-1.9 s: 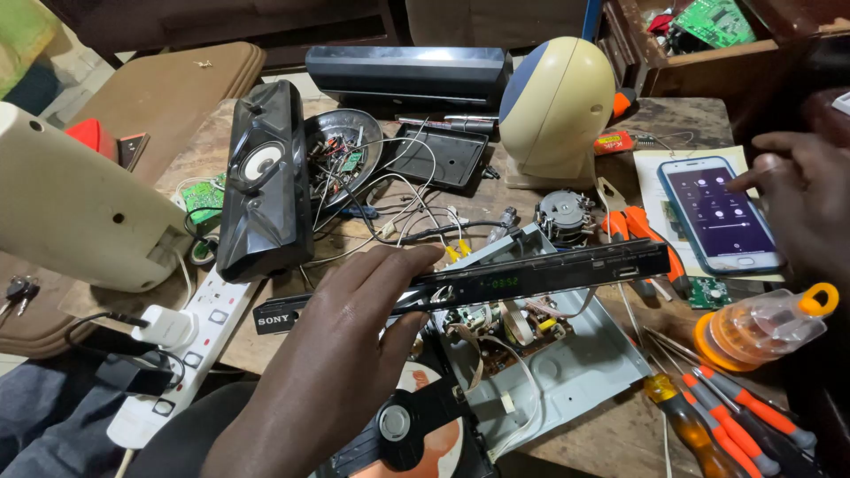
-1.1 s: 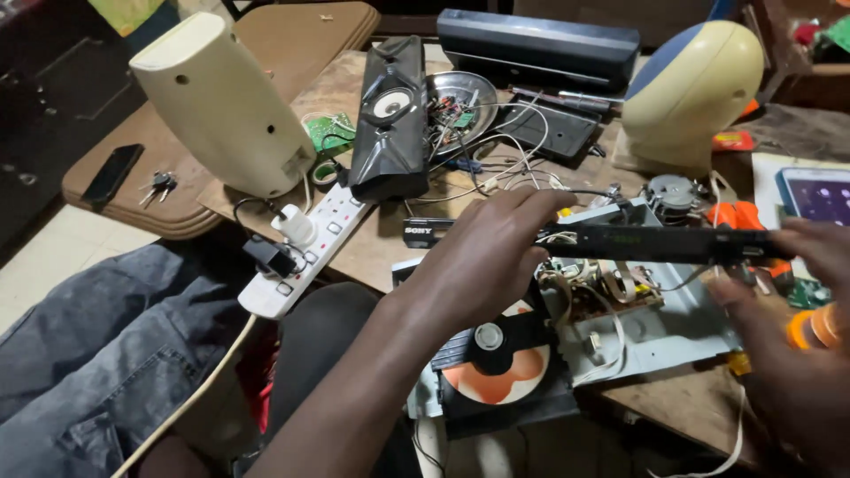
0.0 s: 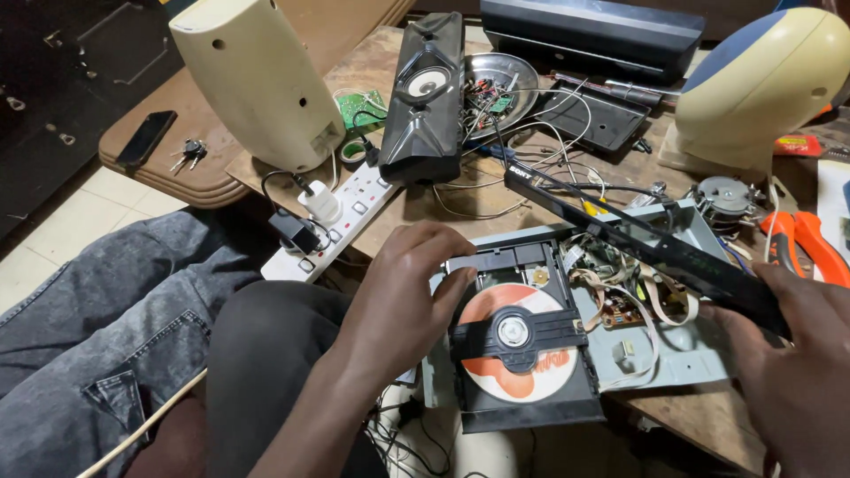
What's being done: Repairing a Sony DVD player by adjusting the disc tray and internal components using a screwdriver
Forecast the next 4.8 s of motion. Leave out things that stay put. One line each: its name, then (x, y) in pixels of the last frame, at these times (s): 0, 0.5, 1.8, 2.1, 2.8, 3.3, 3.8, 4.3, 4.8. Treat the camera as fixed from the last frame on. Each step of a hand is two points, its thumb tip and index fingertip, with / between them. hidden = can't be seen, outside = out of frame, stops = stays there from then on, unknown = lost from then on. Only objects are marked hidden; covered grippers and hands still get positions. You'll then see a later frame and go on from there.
black Sony front panel: (644, 248) (660, 249) (664, 253) (664, 253) (664, 253) (648, 237) (670, 258) (656, 263) (640, 270)
left hand: (473, 271)/(471, 255) (495, 297)/(491, 275) (487, 354)/(511, 310) (486, 355)/(510, 305) (504, 361)/(503, 292) (506, 363)/(504, 293) (506, 355)/(509, 294) (506, 355)/(505, 299) (491, 324)/(478, 275)
right hand: (714, 309)/(749, 268) (711, 315)/(754, 279) (529, 363)/(535, 338) (519, 370)/(530, 336) (529, 371)/(543, 357) (666, 301)/(691, 277) (766, 332)/(778, 281) (753, 340)/(762, 301) (742, 337)/(750, 301)

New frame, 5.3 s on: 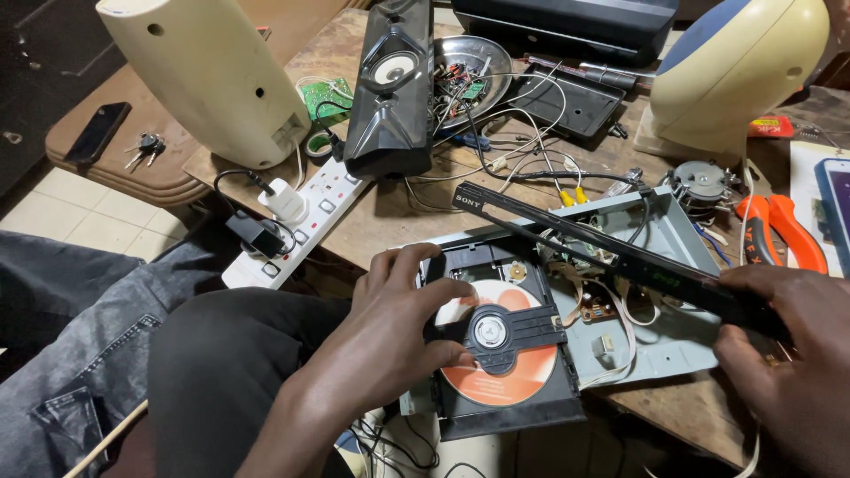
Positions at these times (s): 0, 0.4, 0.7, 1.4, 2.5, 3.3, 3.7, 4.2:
left hand: (466, 363)/(472, 302) (462, 376)/(473, 301) (462, 375)/(470, 301) (501, 379)/(491, 298) (510, 387)/(517, 291) (521, 375)/(502, 273) (525, 350)/(506, 246) (514, 353)/(519, 267)

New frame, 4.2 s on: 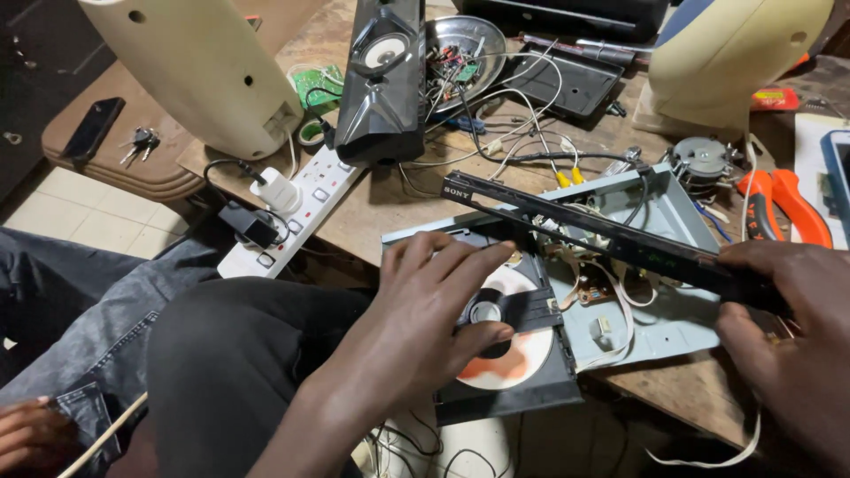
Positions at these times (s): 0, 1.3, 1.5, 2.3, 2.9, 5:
black Sony front panel: (616, 240) (622, 236) (636, 240) (639, 230) stops
left hand: (507, 336)/(512, 248) (466, 301)/(460, 251) (428, 292)/(434, 253) (422, 362)/(425, 314) (405, 347)/(418, 322) (501, 330)/(501, 302)
right hand: (731, 302)/(720, 259) (722, 307)/(724, 251) (719, 304)/(734, 248) (570, 328)/(563, 287) (561, 333)/(546, 287) (774, 302)/(785, 241)

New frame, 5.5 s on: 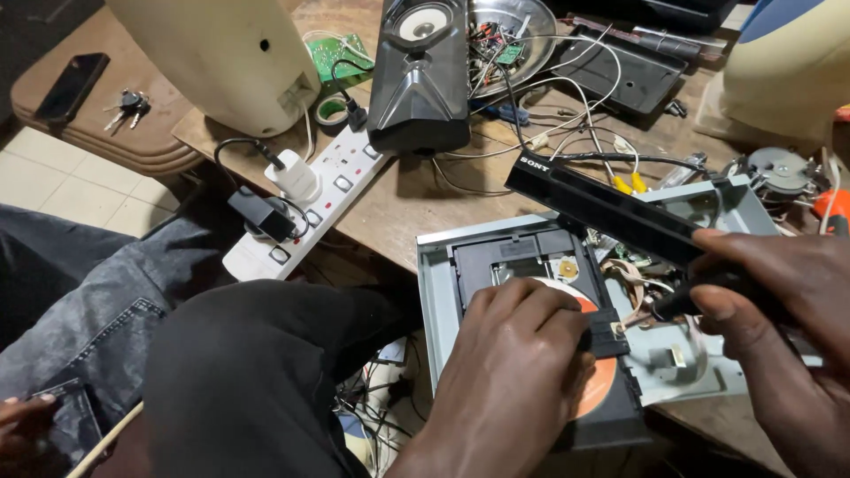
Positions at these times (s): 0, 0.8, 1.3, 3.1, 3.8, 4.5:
black-handled screwdriver: (704, 296) (684, 313) (666, 311) outside stops
left hand: (585, 359)/(581, 336) (589, 358)/(579, 342) (587, 362)/(579, 344) (598, 363)/(601, 335) (595, 360)/(590, 327) (598, 362)/(594, 327)
right hand: (709, 299)/(708, 237) (644, 325)/(676, 275) (638, 323)/(631, 280) outside outside outside

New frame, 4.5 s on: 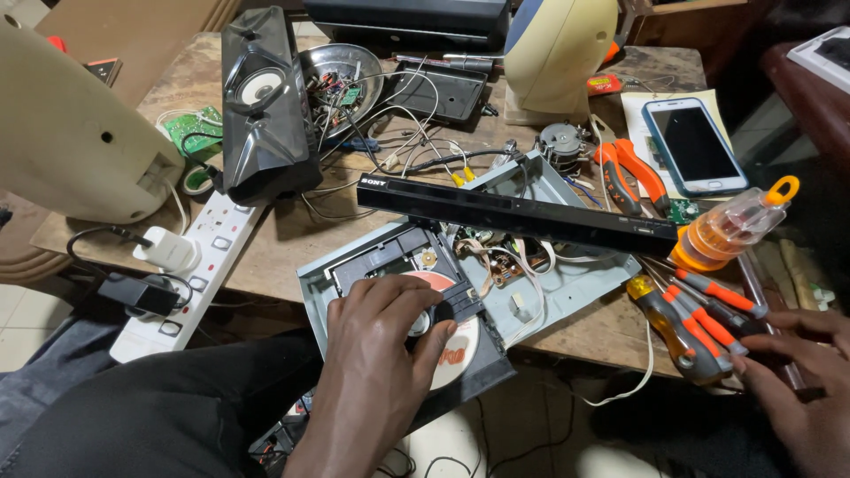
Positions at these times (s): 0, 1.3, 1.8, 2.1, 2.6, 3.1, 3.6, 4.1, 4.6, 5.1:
orange and grey screwdriver: hidden hidden (489, 251) (475, 259) (488, 258) (475, 249) (466, 262) (466, 261) (554, 233) (774, 327)
left hand: (448, 328)/(441, 301) (448, 333)/(442, 302) (457, 324)/(451, 306) (454, 320)/(449, 306) (453, 321)/(447, 309) (449, 322)/(451, 303) (450, 327)/(452, 309) (445, 325)/(445, 314) (442, 320)/(447, 304) (456, 331)/(460, 300)

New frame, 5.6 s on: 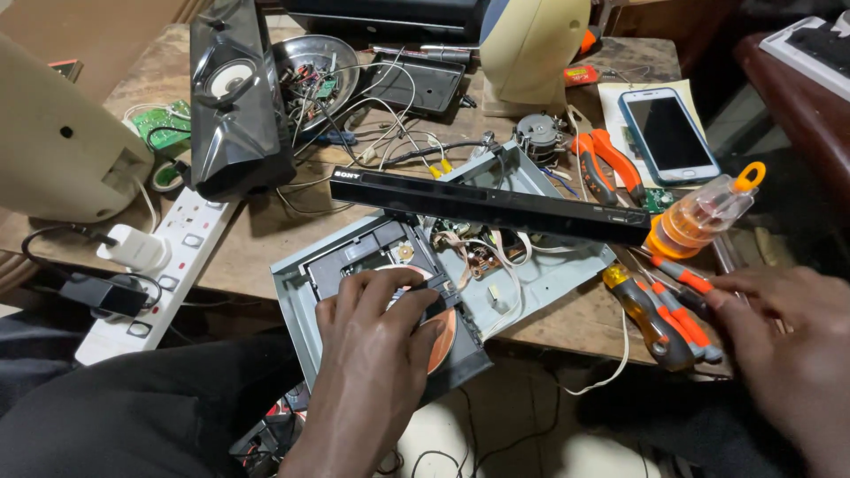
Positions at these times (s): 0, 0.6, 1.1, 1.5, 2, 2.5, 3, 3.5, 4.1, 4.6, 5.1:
orange and grey screwdriver: (688, 278) (688, 279) (634, 267) (581, 255) (502, 236) (488, 247) (473, 254) (476, 254) (460, 262) (460, 257) (460, 253)
left hand: (438, 321)/(439, 301) (438, 319)/(437, 300) (438, 324)/(435, 296) (432, 322)/(425, 295) (429, 316)/(418, 301) (424, 321)/(414, 301) (423, 318)/(413, 301) (418, 323)/(413, 302) (424, 322)/(414, 302) (426, 330)/(425, 286) (427, 355)/(425, 289)

